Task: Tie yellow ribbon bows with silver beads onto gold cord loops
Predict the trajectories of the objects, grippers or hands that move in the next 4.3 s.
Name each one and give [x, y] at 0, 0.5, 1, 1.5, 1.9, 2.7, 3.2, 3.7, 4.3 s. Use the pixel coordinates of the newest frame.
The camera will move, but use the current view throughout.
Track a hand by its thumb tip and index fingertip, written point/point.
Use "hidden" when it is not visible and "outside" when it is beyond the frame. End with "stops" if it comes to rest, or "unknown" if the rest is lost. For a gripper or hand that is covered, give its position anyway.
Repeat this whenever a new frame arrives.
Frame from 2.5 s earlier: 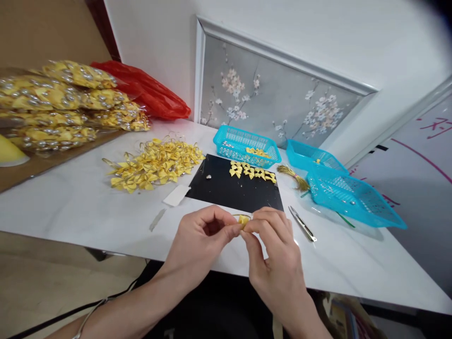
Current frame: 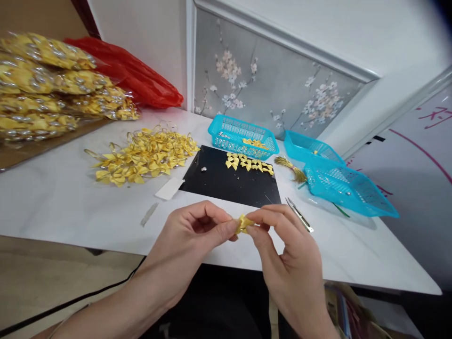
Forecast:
metal thread snips: [300, 215] [300, 215] [300, 215] [300, 215] [289, 201] [259, 233] [254, 232] [257, 227] [299, 212]
left hand: [241, 222]/[235, 230] [242, 224]/[238, 231] [240, 221]/[234, 228] [237, 220]/[231, 226] [237, 222]/[236, 216] [237, 223]/[245, 222] [239, 224]/[244, 223] [242, 224]/[239, 207] [246, 225]/[243, 220]
right hand: [255, 222]/[246, 224] [247, 225]/[249, 238] [258, 220]/[257, 230] [261, 220]/[259, 231] [290, 205]/[288, 199] [267, 246]/[248, 241] [263, 239]/[248, 236] [267, 233]/[248, 236] [281, 219]/[274, 209]

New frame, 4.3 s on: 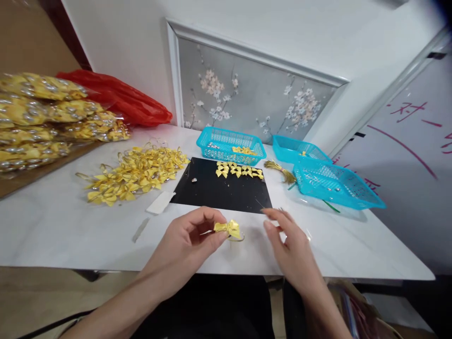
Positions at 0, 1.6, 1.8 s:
yellow ribbon bow with silver bead and gold loop: [230, 229] [204, 218] [193, 220]
metal thread snips: [284, 214] [289, 226] [289, 226]
left hand: [230, 231]/[227, 227] [208, 221]/[206, 217] [201, 222]/[196, 220]
right hand: [268, 223]/[262, 213] [199, 258]/[194, 269] [194, 269]/[176, 270]

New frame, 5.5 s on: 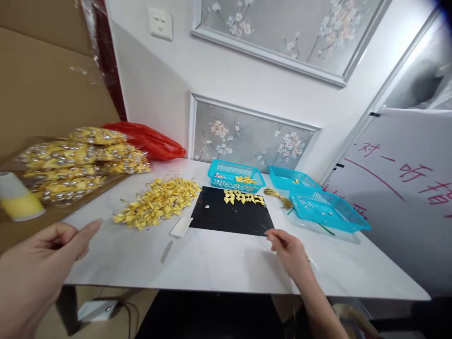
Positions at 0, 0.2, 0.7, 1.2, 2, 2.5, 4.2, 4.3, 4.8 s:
white cone spool of yellow thread: [19, 199] [19, 199] [39, 197] [62, 194] [220, 237] [221, 255] [206, 221] stops

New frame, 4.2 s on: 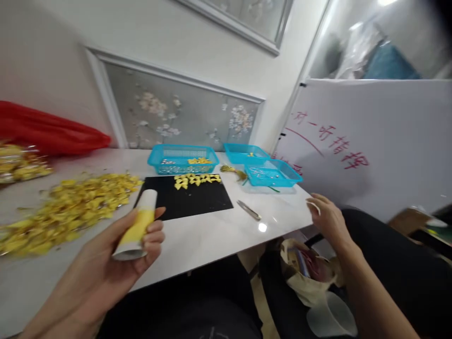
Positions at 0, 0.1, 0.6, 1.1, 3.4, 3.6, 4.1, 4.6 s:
metal thread snips: [249, 210] [249, 210] [249, 210] [249, 210] [249, 210] [249, 210] [238, 200] [127, 294]
white cone spool of yellow thread: [138, 225] [133, 226] [122, 230] [130, 230] [36, 252] [50, 244] hidden hidden
left hand: [145, 221]/[158, 212] [144, 220]/[159, 211] [136, 219]/[152, 214] [141, 213]/[165, 209] [76, 229]/[91, 218] [76, 227]/[103, 213] [16, 246]/[53, 237] outside
right hand: [300, 200]/[299, 196] [258, 226]/[252, 219] [255, 267]/[245, 260] [165, 279]/[162, 271] [293, 159]/[292, 160] [258, 194]/[259, 190] [233, 205]/[238, 209] [92, 271]/[99, 332]

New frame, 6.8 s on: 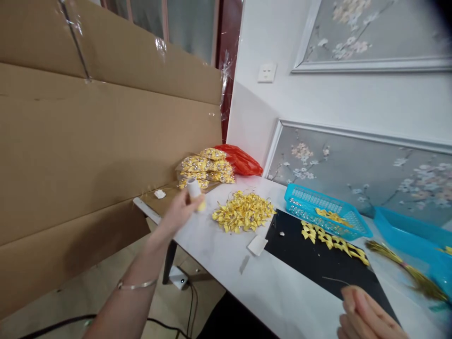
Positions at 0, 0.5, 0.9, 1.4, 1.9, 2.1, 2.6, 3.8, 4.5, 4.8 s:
white cone spool of yellow thread: [196, 195] [179, 186] [235, 192] stops
length of thin yellow thread: hidden hidden hidden hidden hidden hidden [367, 275] [333, 233] hidden hidden
left hand: [202, 192]/[205, 191] [183, 184]/[180, 180] unknown

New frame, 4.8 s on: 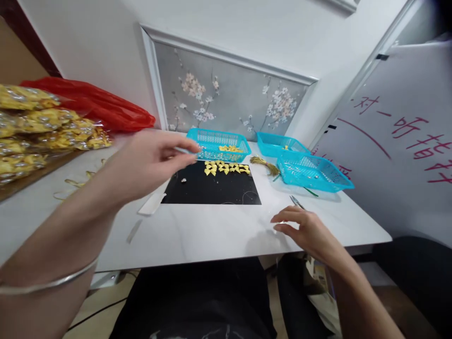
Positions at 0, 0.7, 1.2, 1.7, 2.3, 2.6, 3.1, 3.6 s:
length of thin yellow thread: hidden [247, 252] [224, 245] [189, 235] [184, 241] [187, 238] stops
left hand: [196, 159]/[199, 156] [164, 224]/[165, 230] [166, 214]/[165, 225] [189, 231]/[183, 251] [187, 231]/[181, 253] [188, 233]/[184, 255] [197, 244]/[189, 242] [190, 239]/[188, 240]
right hand: [277, 222]/[271, 222] [266, 226]/[266, 232] [227, 238]/[226, 240] [197, 230]/[194, 242] [197, 237]/[181, 244] [201, 235]/[190, 250] [203, 236]/[192, 249] [197, 236]/[191, 250]

